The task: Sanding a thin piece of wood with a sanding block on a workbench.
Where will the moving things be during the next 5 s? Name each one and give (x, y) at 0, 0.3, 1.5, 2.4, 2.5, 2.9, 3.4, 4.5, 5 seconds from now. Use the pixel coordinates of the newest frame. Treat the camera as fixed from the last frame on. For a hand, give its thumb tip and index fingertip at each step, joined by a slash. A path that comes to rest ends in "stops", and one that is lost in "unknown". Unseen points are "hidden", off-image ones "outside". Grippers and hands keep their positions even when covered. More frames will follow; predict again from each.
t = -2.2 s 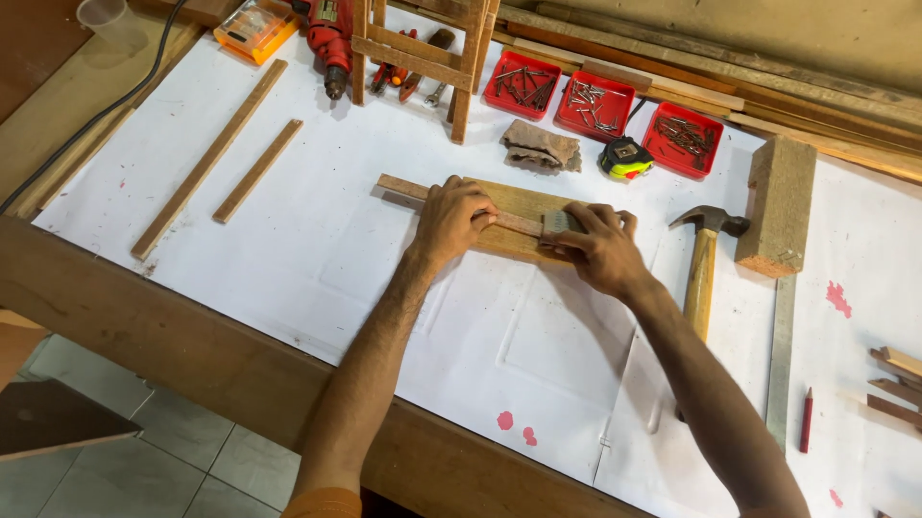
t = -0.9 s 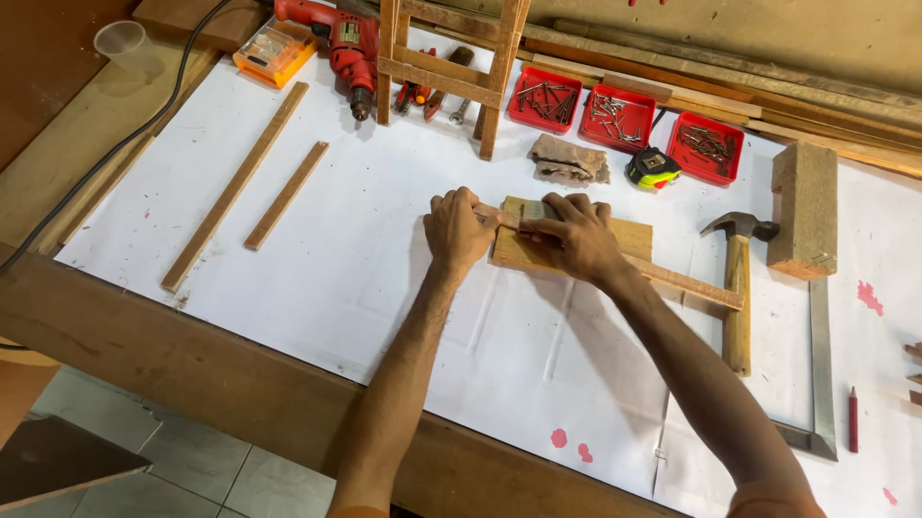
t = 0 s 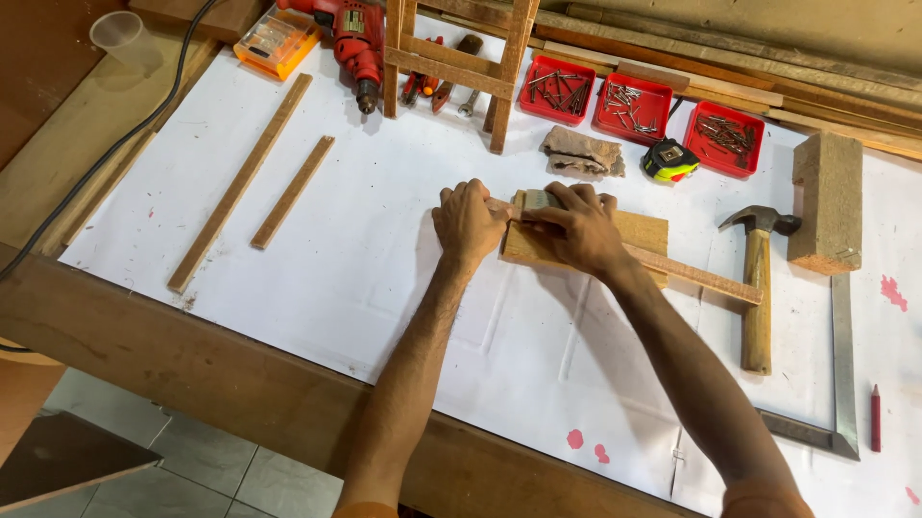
long thin wooden strip: (628, 252) (628, 253) (630, 252) (586, 224) (567, 215) (523, 255) (527, 262) stops
sanding block with sandpaper: (543, 209) (543, 210) (644, 217) (680, 245) (671, 244) (615, 237) (638, 210) (599, 227) (644, 198)
left hand: (514, 214)/(487, 205) (513, 216)/(488, 203) (584, 243)/(578, 209) (599, 199)/(596, 149) (584, 212)/(579, 163) (555, 256)/(566, 232) stops
right hand: (527, 238)/(525, 217) (534, 239)/(532, 217) (636, 227)/(630, 206) (670, 254)/(665, 230) (659, 250)/(654, 227) (604, 250)/(605, 229) (619, 213)/(625, 202) (588, 239)/(597, 222) (636, 194)/(637, 194)

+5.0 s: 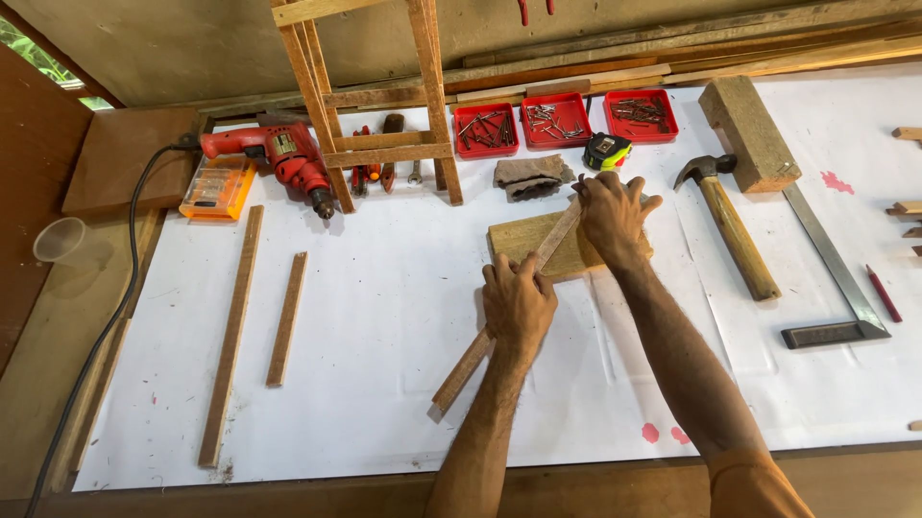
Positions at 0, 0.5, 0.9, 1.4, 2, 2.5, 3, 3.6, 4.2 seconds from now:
long thin wooden strip: (516, 294) (512, 297) (510, 298) (513, 297) (510, 299) (507, 290) (502, 267) (511, 294) (523, 298)
sanding block with sandpaper: (589, 191) (556, 232) (577, 208) (581, 204) (553, 243) (606, 171) (645, 210) (570, 246) (573, 247)
left hand: (541, 275)/(534, 255) (538, 277)/(532, 256) (538, 277)/(532, 255) (539, 275)/(532, 255) (539, 278)/(530, 255) (535, 272)/(529, 253) (529, 254)/(523, 235) (539, 271)/(539, 253) (544, 278)/(546, 258)
right hand: (581, 190)/(581, 189) (548, 234)/(549, 228) (568, 211)/(567, 202) (569, 214)/(571, 206) (553, 252)/(548, 234) (605, 181)/(601, 169) (646, 213)/(639, 193) (570, 252)/(563, 234) (568, 256)/(566, 241)

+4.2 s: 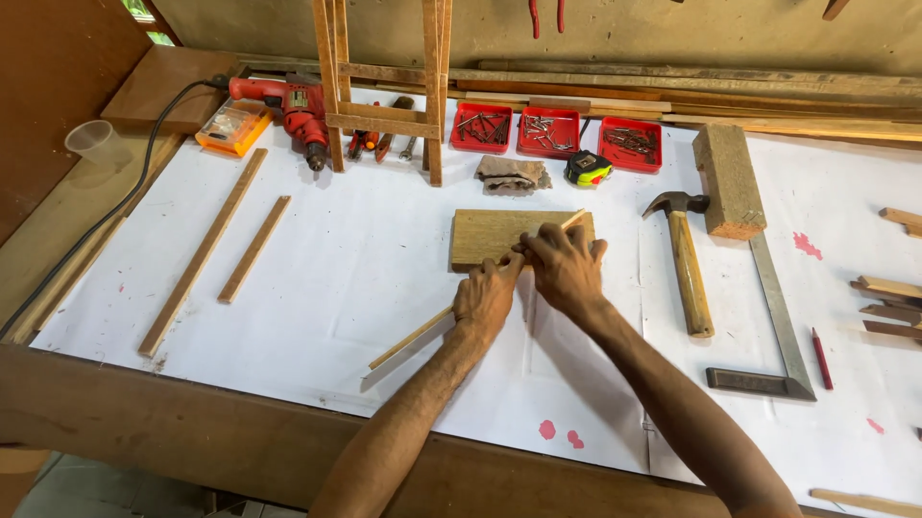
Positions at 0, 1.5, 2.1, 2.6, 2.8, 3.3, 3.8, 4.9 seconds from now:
long thin wooden strip: (480, 288) (476, 293) (469, 274) (461, 280) (465, 277) (468, 280) (473, 272) (525, 274)
sanding block with sandpaper: (533, 249) (524, 245) (566, 208) (510, 247) (553, 214) (521, 242) (584, 208) (589, 304)
left hand: (503, 274)/(509, 255) (505, 268)/(505, 261) (494, 275)/(480, 245) (483, 273)/(481, 259) (491, 273)/(484, 266) (492, 275)/(486, 262) (489, 276)/(481, 269) (521, 286)/(526, 266)
right hand: (526, 255)/(529, 242) (519, 259)/(518, 239) (556, 219)/(561, 206) (502, 264)/(503, 247) (542, 229)/(544, 217) (515, 259)/(515, 243) (577, 210)/(581, 203) (591, 324)/(590, 308)

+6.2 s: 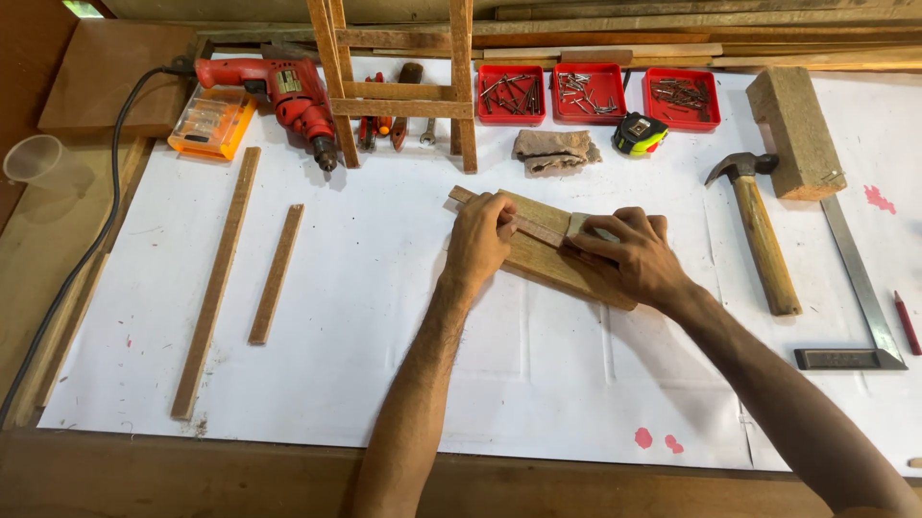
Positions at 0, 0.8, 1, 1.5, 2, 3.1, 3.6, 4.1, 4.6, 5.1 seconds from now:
long thin wooden strip: (562, 242) (579, 251) (588, 256) (579, 249) (583, 242) (563, 260) (533, 286) (512, 259) (500, 269) (500, 265)
sanding block with sandpaper: (583, 237) (562, 242) (522, 226) (592, 250) (531, 215) (645, 305) (651, 315) (523, 260) (576, 177) (544, 212)
left hand: (519, 226)/(511, 214) (490, 219)/(503, 205) (493, 220)/(506, 206) (491, 218)/(502, 210) (487, 221)/(501, 210) (576, 272)/(528, 251) (553, 297)/(517, 269) (500, 292)/(500, 273) (494, 285)/(495, 263) (494, 282)/(495, 260)
right hand: (584, 261)/(570, 242) (561, 265)/(549, 247) (517, 251)/(512, 228) (594, 275)/(586, 255) (530, 239)/(525, 221) (641, 320)/(635, 298) (647, 321)/(644, 299) (519, 281)/(510, 254) (563, 185)/(567, 174) (535, 226)/(535, 212)

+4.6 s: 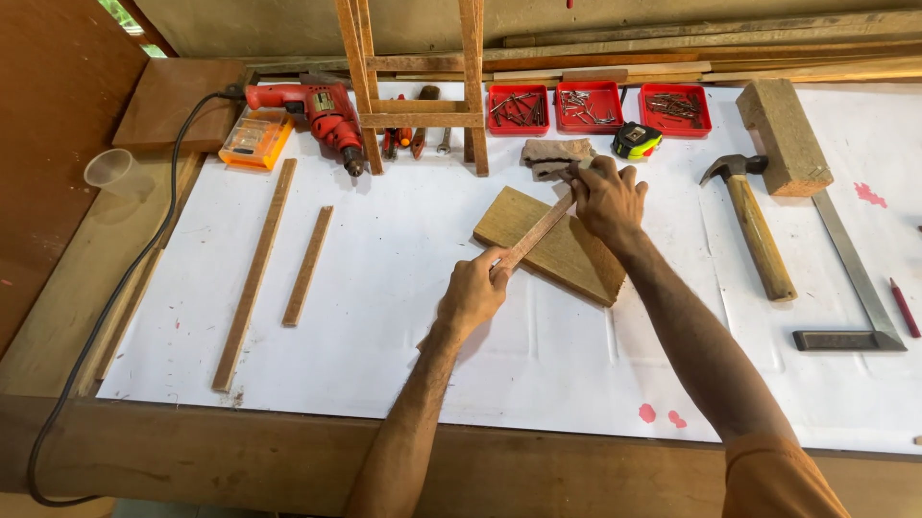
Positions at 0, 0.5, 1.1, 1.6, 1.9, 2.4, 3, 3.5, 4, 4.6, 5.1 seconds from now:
sanding block with sandpaper: (579, 178) (551, 210) (578, 202) (574, 198) (599, 181) stops
right hand: (567, 185)/(571, 177) (541, 221)/(542, 209) (568, 211)/(569, 199) (565, 214)/(564, 199) (591, 189)/(592, 182) (594, 185)/(595, 176) (595, 186)/(594, 180) (590, 187)/(590, 188) (599, 184)/(599, 184) stops

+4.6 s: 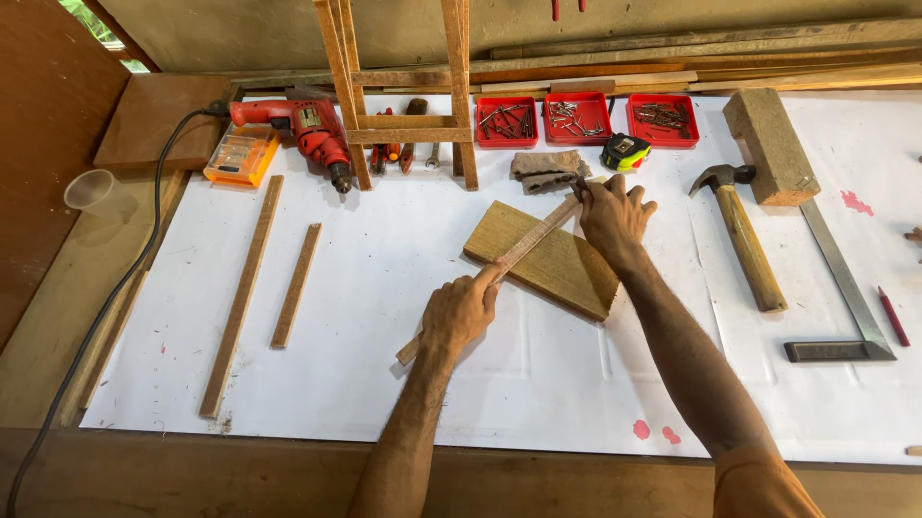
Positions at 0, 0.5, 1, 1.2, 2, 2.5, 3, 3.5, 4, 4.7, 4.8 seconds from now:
long thin wooden strip: (501, 265) (498, 269) (460, 255) (427, 259) (202, 293) (186, 294) (202, 293) (206, 291) (217, 300) stops
sanding block with sandpaper: (589, 189) (588, 192) (553, 242) (550, 251) (574, 270) (574, 270) (574, 270) (574, 270) (574, 270) (561, 270) (557, 263)
flat wooden board: (545, 259) (545, 259) (545, 259) (545, 259) (545, 259) (545, 259) (545, 259) (545, 259) (545, 259) (520, 259) (517, 259)
left hand: (497, 288)/(495, 262) (492, 293)/(493, 268) (461, 285)/(453, 253) (423, 287)/(414, 260) (184, 323)/(160, 301) (162, 312)/(148, 297) (170, 304)/(160, 296) (178, 302)/(169, 295) (215, 290)/(207, 275) (511, 329)/(509, 285) (529, 334)/(524, 289)
right hand: (583, 194)/(585, 192) (584, 201)/(584, 194) (553, 263)/(565, 242) (534, 271)/(547, 243) (220, 273)/(198, 257) (181, 277)/(164, 270) (212, 270)/(187, 264) (217, 269)/(191, 261) (253, 263)/(240, 249) (532, 287)/(545, 242) (562, 304)/(574, 251)

